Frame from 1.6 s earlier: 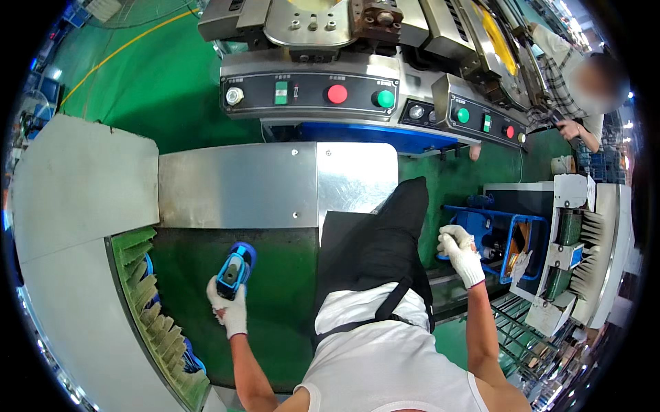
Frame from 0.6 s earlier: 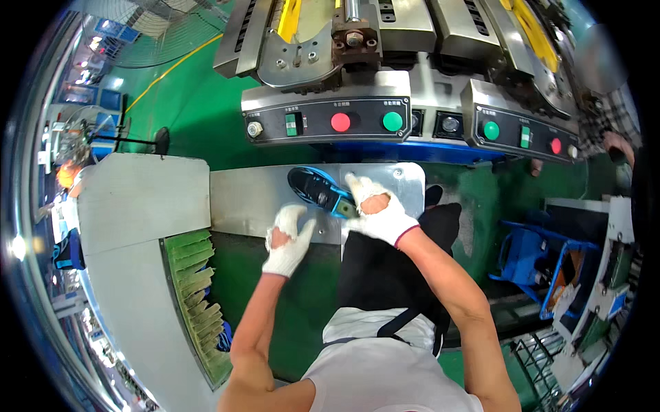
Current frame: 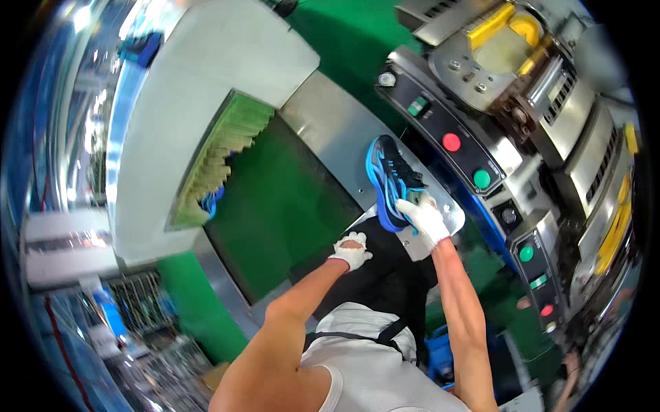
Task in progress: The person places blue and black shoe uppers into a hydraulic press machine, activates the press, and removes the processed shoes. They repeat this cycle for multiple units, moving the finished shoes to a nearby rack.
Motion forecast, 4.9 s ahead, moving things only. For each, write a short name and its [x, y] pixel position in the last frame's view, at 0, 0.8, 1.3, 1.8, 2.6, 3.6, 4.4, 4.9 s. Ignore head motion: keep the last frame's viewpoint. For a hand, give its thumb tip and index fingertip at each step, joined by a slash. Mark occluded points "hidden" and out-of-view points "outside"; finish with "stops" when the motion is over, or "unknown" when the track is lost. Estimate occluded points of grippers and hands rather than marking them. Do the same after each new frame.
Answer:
blue and black sneaker: [393, 182] [474, 47] [517, 47] [514, 41] [516, 28] [527, 28] stops
left hand: [371, 254]/[360, 241] [378, 253]/[369, 242] [346, 269]/[337, 267] [346, 270]/[341, 267] [348, 268]/[347, 264] [345, 287]/[344, 287] [349, 272]/[349, 270] [342, 266]/[342, 264]
right hand: [399, 204]/[408, 194] [514, 79]/[509, 72] [510, 47]/[516, 50] [506, 41]/[511, 47] [516, 24]/[538, 19] [462, 202]/[473, 171] [501, 144]/[508, 85] unknown

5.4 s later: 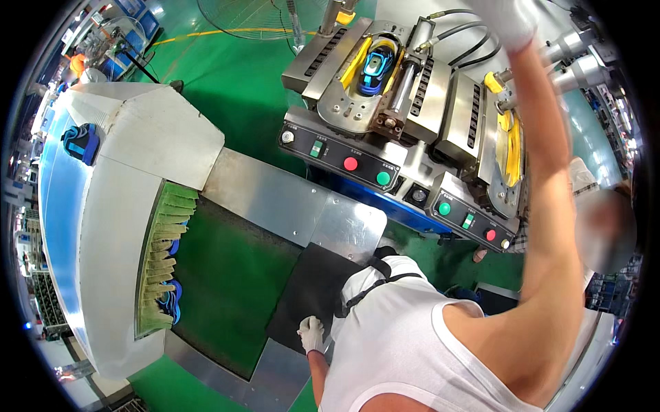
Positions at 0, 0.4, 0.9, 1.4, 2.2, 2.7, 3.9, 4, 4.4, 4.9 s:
blue and black sneaker: [171, 301] [171, 301] [171, 301] [171, 301] [172, 285] [187, 300] [514, 147] [511, 142] [501, 137] [501, 138]
left hand: [313, 322]/[314, 322] [314, 332]/[314, 332] [315, 321]/[314, 323] [324, 307]/[320, 309] [172, 288]/[162, 294] [189, 302]/[184, 301] [369, 251]/[364, 236] [360, 254]/[352, 241] [335, 280]/[325, 275] [342, 280]/[334, 276]
right hand: [347, 15]/outside [363, 204]/[358, 177] [372, 206]/[371, 183] [338, 248]/[333, 241] [329, 240]/[331, 218] [313, 247]/[317, 220] [516, 144]/[514, 152] [509, 138]/[509, 146] [494, 133]/[500, 137] [496, 134]/[502, 138]

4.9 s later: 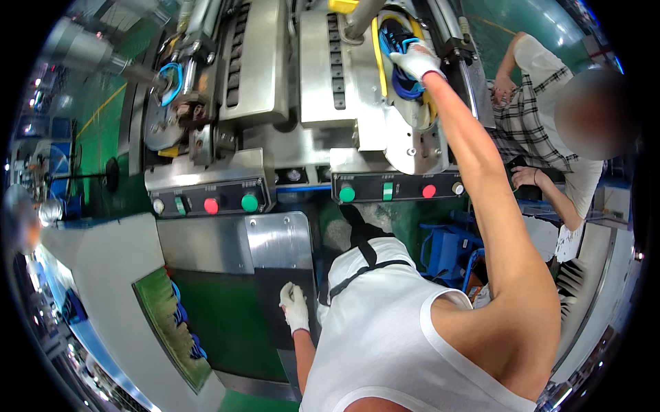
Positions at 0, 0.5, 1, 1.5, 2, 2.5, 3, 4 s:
blue and black sneaker: [401, 59] [413, 51] stops
blue and black sneaker: [196, 347] [196, 347] [196, 347] [196, 347] [196, 347] [196, 347] [196, 347] [217, 309]
left hand: [296, 288]/[291, 284] [305, 320]/[301, 318] [296, 307]/[294, 305] [299, 303]/[296, 300] [314, 304]/[311, 303] [305, 293]/[303, 290] [267, 304]/[264, 303] [217, 313]/[207, 313]
right hand: [394, 55]/[409, 52] [331, 210]/[325, 180] [349, 226]/[348, 198] [313, 265]/[306, 257] [310, 258]/[305, 246] [323, 248]/[318, 235] [325, 244]/[324, 232] [354, 271]/[363, 257]

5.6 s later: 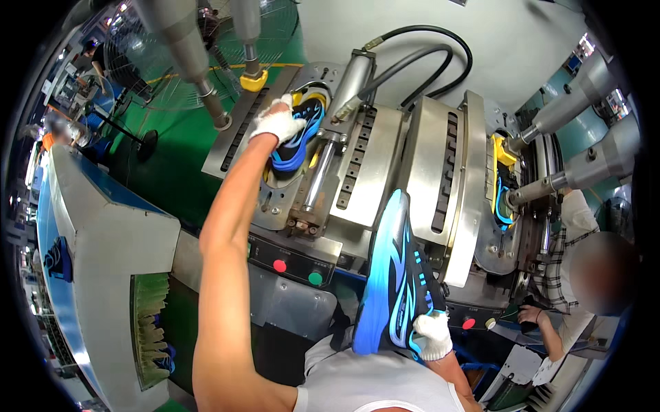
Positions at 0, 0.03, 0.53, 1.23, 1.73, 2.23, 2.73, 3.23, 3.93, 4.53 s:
blue and black sneaker: [297, 134] [295, 133] [225, 281] [253, 292] [250, 287] [254, 297] stops
blue and black sneaker: [502, 201] [502, 201] [502, 201] [502, 201] [502, 201] [502, 201] [502, 201] [502, 201] [502, 201] [475, 196]
blue and black sneaker: [397, 278] [393, 276] [271, 148] [305, 140] [275, 139] stops
blue and black sneaker: [165, 358] [165, 358] [165, 358] [165, 358] [165, 358] [165, 358] [173, 354] [236, 372] [472, 345] [479, 330]
left hand: [300, 125]/[285, 105] [297, 123]/[281, 102] [225, 296]/[201, 282] [266, 305]/[246, 299] [269, 296]/[249, 288] [187, 355]/[178, 356] [176, 363]/[171, 363] [231, 372]/[228, 369] [477, 259]/[472, 229] [480, 189]/[463, 174]
right hand: [413, 322]/[414, 284] [412, 316]/[411, 285] [283, 128]/[286, 128] [301, 127]/[307, 124] [301, 277]/[296, 238] [345, 302]/[341, 273] [377, 345]/[389, 329] [265, 383]/[257, 357] [461, 367]/[464, 350] [475, 363]/[471, 360]

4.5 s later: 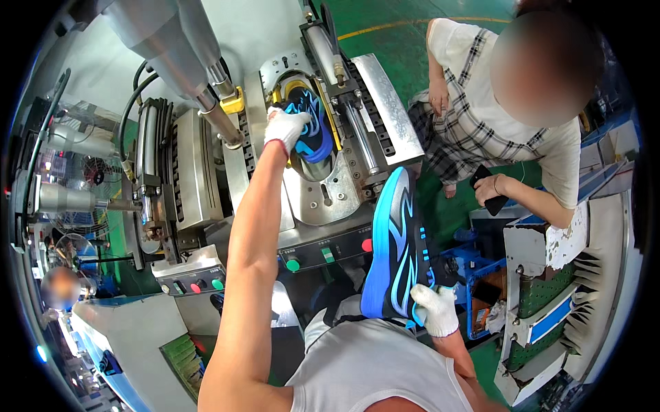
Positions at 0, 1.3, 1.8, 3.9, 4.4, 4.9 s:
blue and black sneaker: [309, 126] [272, 313] stops
blue and black sneaker: [398, 250] [313, 122] [304, 129] stops
left hand: [307, 116]/[289, 117] [278, 329]/[261, 322] [240, 274]/[241, 258] unknown
right hand: [412, 291]/[411, 288] [301, 124]/[328, 103] [164, 40]/outside [158, 71]/[183, 57] [156, 71]/[189, 61] [161, 66]/[193, 57]

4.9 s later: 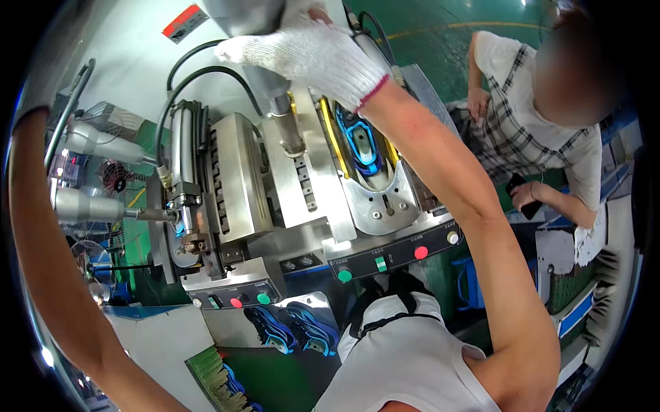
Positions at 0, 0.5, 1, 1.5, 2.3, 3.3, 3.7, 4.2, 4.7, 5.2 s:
right hand: [225, 58]/[254, 54] [235, 54]/[253, 6] [218, 59]/[233, 35] [218, 46]/[237, 49] [271, 76]/[291, 22] [351, 288]/[336, 271] [387, 296]/[384, 282] [363, 314]/[358, 305] [328, 342]/[322, 328] [315, 338]/[315, 318]

